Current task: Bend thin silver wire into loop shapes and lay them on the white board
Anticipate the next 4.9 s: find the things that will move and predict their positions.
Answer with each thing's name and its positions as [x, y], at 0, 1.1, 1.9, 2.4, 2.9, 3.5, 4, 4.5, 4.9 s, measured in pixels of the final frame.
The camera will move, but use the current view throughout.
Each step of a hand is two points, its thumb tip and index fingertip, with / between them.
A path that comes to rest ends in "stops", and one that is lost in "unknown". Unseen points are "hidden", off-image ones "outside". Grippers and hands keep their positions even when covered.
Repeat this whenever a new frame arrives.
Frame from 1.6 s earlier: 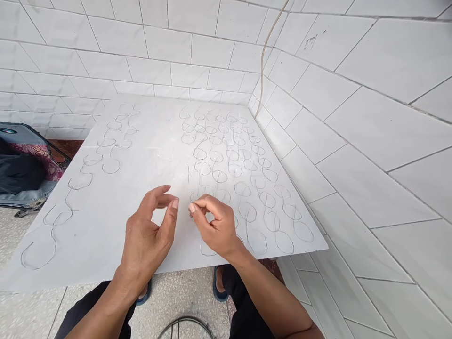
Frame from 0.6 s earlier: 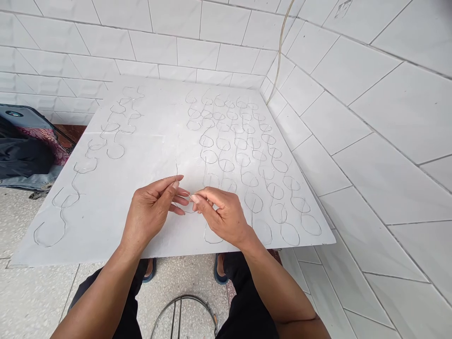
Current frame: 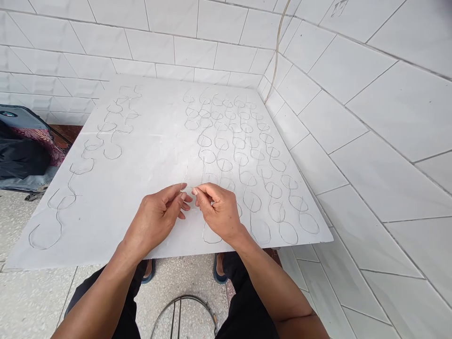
thin silver wire: [189, 193] [197, 206] [191, 189] [190, 186] [188, 164] [191, 130] [192, 134] stops
left hand: [185, 194]/[189, 187] [195, 208]/[196, 220] [188, 198]/[194, 193] [185, 191]/[185, 185] [180, 167]/[180, 175] [183, 137]/[180, 132] [153, 136]/[150, 136] [105, 128]/[106, 129] [139, 104]/[130, 95]
right hand: [196, 191]/[196, 203] [201, 187]/[201, 191] [198, 187]/[195, 199] [201, 185]/[197, 198] [222, 175]/[220, 198] [244, 171]/[247, 198] [244, 171]/[242, 197] [228, 179]/[235, 203] [216, 187]/[229, 204]

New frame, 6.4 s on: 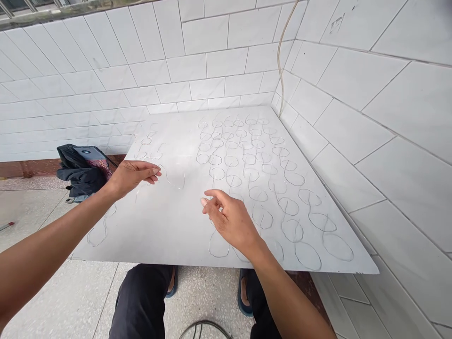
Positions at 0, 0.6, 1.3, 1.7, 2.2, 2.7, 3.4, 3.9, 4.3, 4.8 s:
thin silver wire: [172, 183] [186, 203] [194, 209] [199, 204] [201, 213] [204, 228] [206, 241] [203, 223] [203, 230] [188, 204]
thin silver wire: [179, 186] [172, 220] [170, 214] stops
left hand: [160, 171]/[159, 170] [166, 191]/[169, 191] [193, 204]/[193, 208] [196, 196]/[201, 201] [197, 198]/[201, 204] [203, 222]/[208, 220] [202, 229]/[207, 239] [199, 230]/[201, 240] [194, 229]/[195, 239] [186, 211]/[189, 219]
right hand: [202, 201]/[201, 199] [208, 192]/[202, 205] [212, 194]/[219, 213] [215, 189]/[207, 202] [216, 190]/[209, 202] [211, 195]/[209, 208] [211, 203]/[214, 207] [211, 194]/[206, 194] [201, 204]/[199, 199] [201, 200]/[198, 203]

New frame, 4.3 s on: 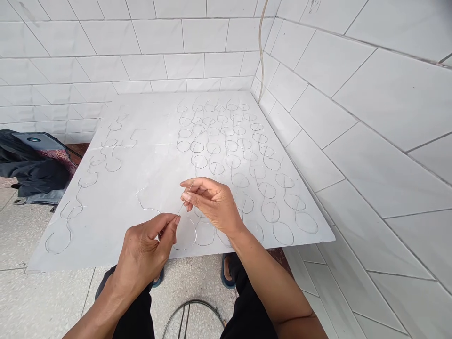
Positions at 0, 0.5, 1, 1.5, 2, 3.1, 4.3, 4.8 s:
thin silver wire: [186, 224] [168, 197] [173, 200] [179, 211] [184, 210] [173, 200] [183, 157] [183, 161]
thin silver wire: [145, 205] [145, 205] [145, 205] [145, 205] [145, 205] [145, 205] [145, 205] [149, 214]
left hand: [176, 223]/[179, 233] [167, 206]/[171, 213] [168, 218]/[172, 209] [175, 223]/[179, 220] [177, 229]/[181, 220] [170, 215]/[174, 212] [175, 162]/[174, 163] [170, 248]/[162, 224]
right hand: [183, 196]/[181, 190] [183, 192]/[180, 195] [182, 203]/[183, 219] [184, 207]/[191, 226] [180, 196]/[190, 216] [182, 202]/[186, 215] [210, 179]/[220, 201] [203, 185]/[210, 205]

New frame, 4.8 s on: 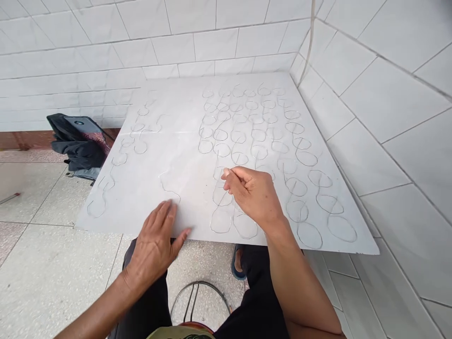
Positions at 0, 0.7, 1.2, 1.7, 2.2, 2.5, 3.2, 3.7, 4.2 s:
thin silver wire: [169, 192] [175, 215] [172, 213] [173, 198] [174, 203] [167, 217] [162, 205] [164, 203] [167, 204]
left hand: [186, 227]/[180, 204] [167, 246]/[176, 239] [167, 244]/[176, 241] [173, 211]/[171, 214] [169, 207]/[173, 210] [161, 218]/[165, 223] [151, 210]/[154, 213] [156, 208]/[159, 210] [167, 213]/[170, 200]
right hand: [225, 170]/[230, 191] [205, 181]/[219, 202] [202, 186]/[212, 205] [188, 201]/[185, 203] [189, 205]/[194, 210] [181, 212]/[194, 218] [194, 206]/[196, 219] [188, 209]/[185, 216] [185, 210]/[182, 216]

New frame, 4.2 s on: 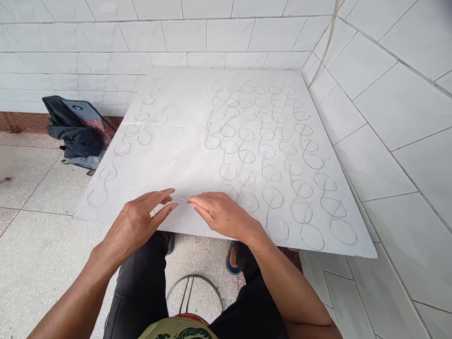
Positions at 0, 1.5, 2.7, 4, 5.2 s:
thin silver wire: [179, 199] [188, 209] [187, 181] [191, 192] [191, 195]
left hand: [174, 207]/[177, 194] [173, 203]/[176, 195] [176, 194]/[177, 194] [188, 198]/[189, 198] [187, 201]/[185, 190]
right hand: [193, 206]/[188, 212] [198, 196]/[202, 210] [192, 195]/[191, 205] [196, 198]/[195, 207] [199, 195]/[191, 201]

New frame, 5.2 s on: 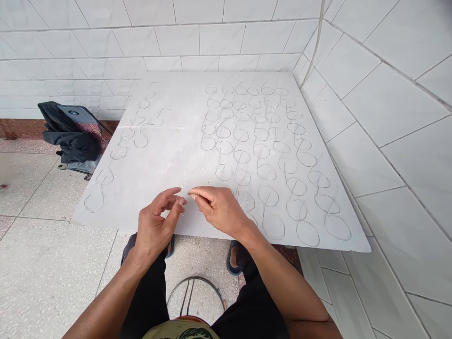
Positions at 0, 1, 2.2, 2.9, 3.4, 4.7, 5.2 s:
thin silver wire: [186, 196] [188, 197] [205, 162] stops
thin silver wire: [141, 138] [141, 138] [141, 138] [141, 138] [132, 152] [108, 260] outside
left hand: [184, 202]/[181, 191] [184, 203]/[190, 201] [195, 164]/[196, 165] [183, 164]/[179, 175] [155, 160]/[149, 152] [131, 256]/[132, 229] [109, 276]/[124, 267]
right hand: [194, 196]/[187, 202] [194, 199]/[189, 206] [237, 167]/[243, 188] [239, 167]/[246, 188] [225, 173]/[234, 194] [166, 220]/[170, 223] [144, 291]/[131, 285]

